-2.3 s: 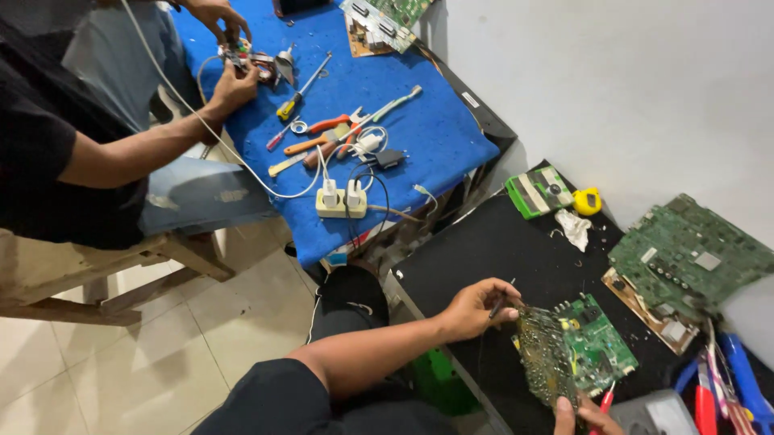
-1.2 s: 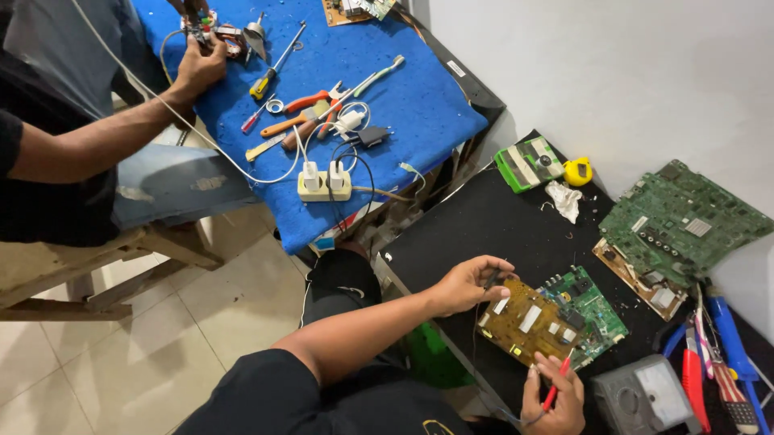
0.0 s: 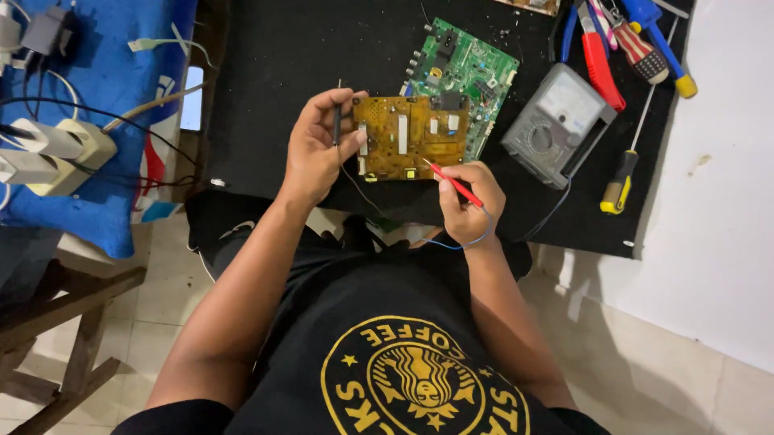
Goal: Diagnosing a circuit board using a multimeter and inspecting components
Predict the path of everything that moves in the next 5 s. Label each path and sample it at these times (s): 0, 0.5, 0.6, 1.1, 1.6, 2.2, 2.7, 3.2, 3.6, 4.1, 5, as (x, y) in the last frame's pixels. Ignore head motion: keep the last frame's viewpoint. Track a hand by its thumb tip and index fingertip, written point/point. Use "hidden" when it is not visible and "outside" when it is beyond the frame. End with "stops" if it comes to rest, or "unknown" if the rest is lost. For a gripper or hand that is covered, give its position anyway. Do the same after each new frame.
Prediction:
red multimeter probe: (457, 186) (453, 188) (452, 187) (437, 197) (427, 195) (421, 191) (419, 192) (413, 194) (413, 191) (413, 194) (408, 200)
black multimeter probe: (336, 122) (338, 123) (340, 124) (344, 135) (339, 138) (358, 159) (365, 162) stops
left hand: (367, 134)/(347, 93) (369, 135)/(348, 92) (370, 136)/(350, 93) (357, 130)/(353, 98) (363, 132)/(365, 117) (387, 156)/(383, 152) (385, 156)/(383, 156) (385, 156)/(387, 154) (389, 159)/(388, 151) stops
right hand: (439, 176)/(440, 172) (437, 176)/(435, 176) (437, 178)/(436, 176) (422, 191)/(421, 183) (413, 189)/(411, 179) (408, 186)/(407, 176) (407, 186)/(403, 174) (398, 184)/(398, 172) (398, 182)/(399, 172) (398, 183)/(400, 174) (396, 187)/(392, 179)

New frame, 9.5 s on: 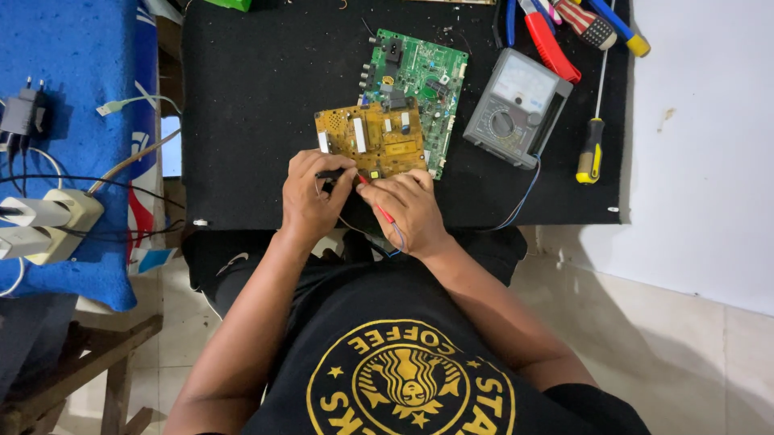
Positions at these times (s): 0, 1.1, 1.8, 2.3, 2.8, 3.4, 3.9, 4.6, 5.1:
brown circuit board with green underside: (370, 141) (370, 141) (369, 145) (379, 140) (332, 118) (290, 89) (301, 95) (383, 93) (393, 112)
red multimeter probe: (379, 203) (379, 202) (388, 174) (409, 173) (449, 170) (404, 168) (403, 163) (432, 138) (446, 147)
black multimeter probe: (331, 174) (330, 173) (288, 160) (329, 187) (274, 174) (250, 164) (249, 166) (324, 151) (325, 167)
left hand: (354, 167)/(350, 163) (355, 168)/(351, 163) (311, 148)/(313, 142) (369, 189)/(351, 158) (296, 153)/(274, 144) (266, 149)/(246, 135) (271, 150)/(257, 139) (347, 146)/(330, 127) (346, 158)/(332, 133)
right hand: (369, 200)/(360, 192) (369, 197)/(359, 192) (368, 186)/(367, 162) (383, 175)/(392, 158) (403, 178)/(448, 152) (381, 174)/(390, 151) (382, 172)/(394, 143) (397, 144)/(422, 117) (415, 147)/(436, 122)

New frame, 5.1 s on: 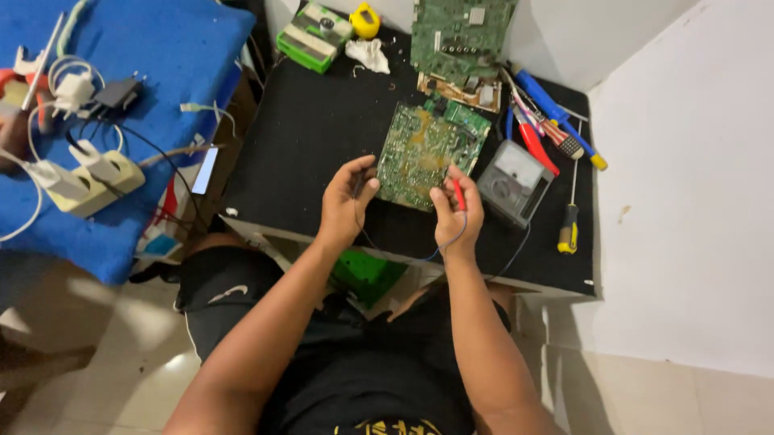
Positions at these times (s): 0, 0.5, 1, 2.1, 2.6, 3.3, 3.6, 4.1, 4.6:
brown circuit board with green underside: (420, 158) (419, 161) (415, 168) (406, 172) stops
red multimeter probe: (458, 193) (462, 196) (456, 198) (422, 210) (421, 211) (416, 206) stops
left hand: (378, 181)/(371, 159) (378, 189)/(367, 164) (378, 189)/(371, 171) (367, 175)/(372, 165) (368, 185)/(368, 185) stops
right hand: (433, 189)/(453, 172) (437, 189)/(456, 173) (436, 188)/(451, 174) (409, 204)/(410, 196) (408, 206)/(410, 201) stops

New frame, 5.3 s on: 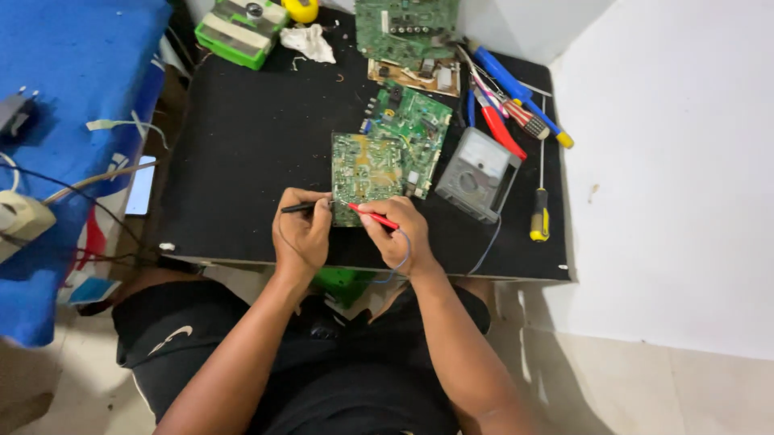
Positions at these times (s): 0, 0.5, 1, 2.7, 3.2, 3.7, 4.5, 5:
red multimeter probe: (375, 216) (375, 217) (376, 218) hidden hidden (386, 204) (379, 222) (379, 222)
black multimeter probe: (299, 208) (301, 207) (301, 207) (318, 208) (318, 216) (323, 212) stops
left hand: (323, 202)/(325, 199) (325, 202)/(325, 199) (324, 201)/(323, 198) (328, 200)/(335, 189) (333, 207)/(336, 191) (339, 205)/(339, 200) (343, 209)/(343, 201) (346, 208)/(346, 203)

